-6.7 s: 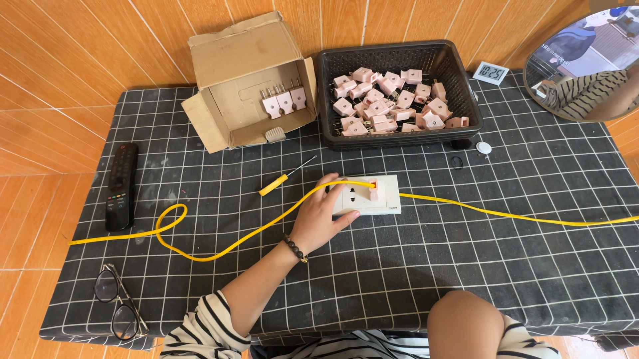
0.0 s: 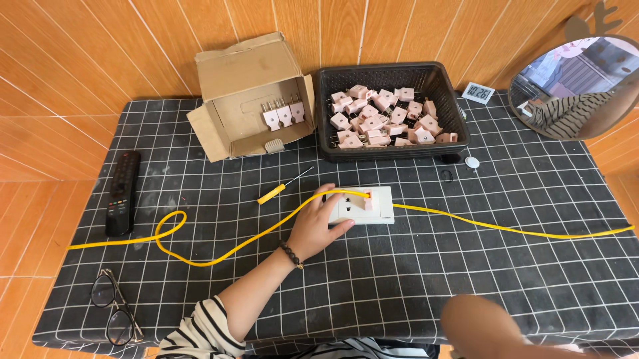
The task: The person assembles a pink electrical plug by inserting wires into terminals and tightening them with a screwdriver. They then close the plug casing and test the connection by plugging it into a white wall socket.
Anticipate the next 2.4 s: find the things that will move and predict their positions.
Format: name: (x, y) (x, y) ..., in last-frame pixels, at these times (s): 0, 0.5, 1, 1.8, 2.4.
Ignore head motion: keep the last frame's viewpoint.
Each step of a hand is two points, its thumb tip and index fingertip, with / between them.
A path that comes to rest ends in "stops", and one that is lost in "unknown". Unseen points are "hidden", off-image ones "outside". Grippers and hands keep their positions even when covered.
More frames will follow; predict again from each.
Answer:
left hand: (352, 222)/(342, 194) (351, 222)/(341, 189) (352, 220)/(336, 180) (349, 223)/(341, 197) (349, 222)/(341, 197)

